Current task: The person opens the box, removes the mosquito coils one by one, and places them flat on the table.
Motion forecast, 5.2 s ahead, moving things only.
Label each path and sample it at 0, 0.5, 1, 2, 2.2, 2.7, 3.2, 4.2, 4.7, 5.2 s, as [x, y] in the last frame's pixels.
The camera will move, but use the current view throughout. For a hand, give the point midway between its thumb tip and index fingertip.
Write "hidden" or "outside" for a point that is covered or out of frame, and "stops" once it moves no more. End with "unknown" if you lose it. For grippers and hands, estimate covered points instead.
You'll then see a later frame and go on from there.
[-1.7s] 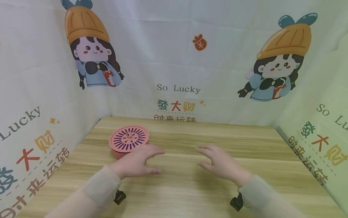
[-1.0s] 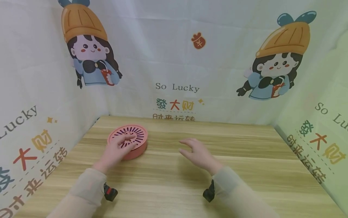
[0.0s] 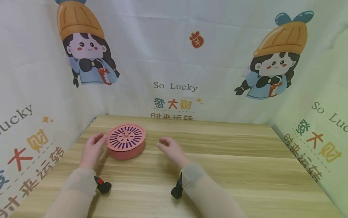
round pink box base: [127, 152] [127, 152] [126, 152] [148, 154] [154, 155] [168, 159] [179, 163] [187, 168] stops
pink slotted lid: [126, 137] [126, 137] [126, 137] [148, 139] [154, 139] [168, 142] [179, 146] [187, 150] stops
left hand: [105, 131] [108, 132] [110, 132] [131, 134] [136, 135] [149, 138] [158, 142] [165, 147] [165, 147] [165, 141]
right hand: [156, 139] [149, 140] [148, 138] [164, 138] [168, 138] [180, 140] [190, 142] [198, 145] [200, 145] [197, 149]

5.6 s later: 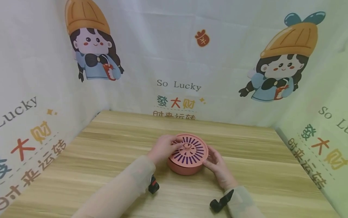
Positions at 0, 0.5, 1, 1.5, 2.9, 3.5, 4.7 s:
pink slotted lid: [188, 150] [188, 150] [188, 149] [186, 149] [146, 140] [140, 146] [134, 150]
left hand: [179, 141] [183, 143] [183, 143] [182, 142] [142, 134] [138, 138] [132, 139]

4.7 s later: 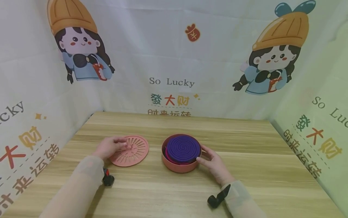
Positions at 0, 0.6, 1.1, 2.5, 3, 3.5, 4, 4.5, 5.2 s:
left hand: [127, 139] [142, 129] [156, 139] [163, 144] stops
right hand: [192, 148] [192, 148] [192, 148] [194, 145] [186, 136] [183, 137] [183, 138] [182, 139] [183, 136]

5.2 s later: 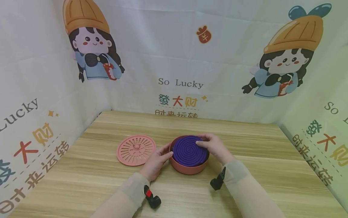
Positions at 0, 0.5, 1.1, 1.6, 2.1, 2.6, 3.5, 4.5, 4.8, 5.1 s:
purple mosquito coil: [190, 150] [190, 149] [191, 149] [190, 149] [190, 150] [192, 149] [207, 134] [213, 133] [213, 136] [213, 137]
right hand: [191, 137] [192, 136] [193, 138] [194, 139] [194, 140] [196, 140] [211, 130] [217, 132] [216, 133] [215, 134]

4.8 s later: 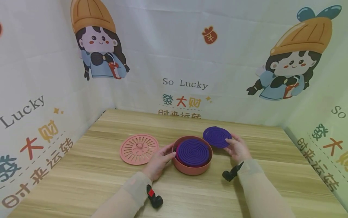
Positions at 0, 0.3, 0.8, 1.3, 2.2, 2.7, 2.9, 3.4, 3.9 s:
purple mosquito coil: [217, 137] [218, 139] [218, 140] [219, 141] [220, 143] [224, 143] stops
right hand: [220, 134] [218, 135] [220, 138] [220, 140] [223, 142] [222, 142] [221, 139] [209, 132] [199, 134]

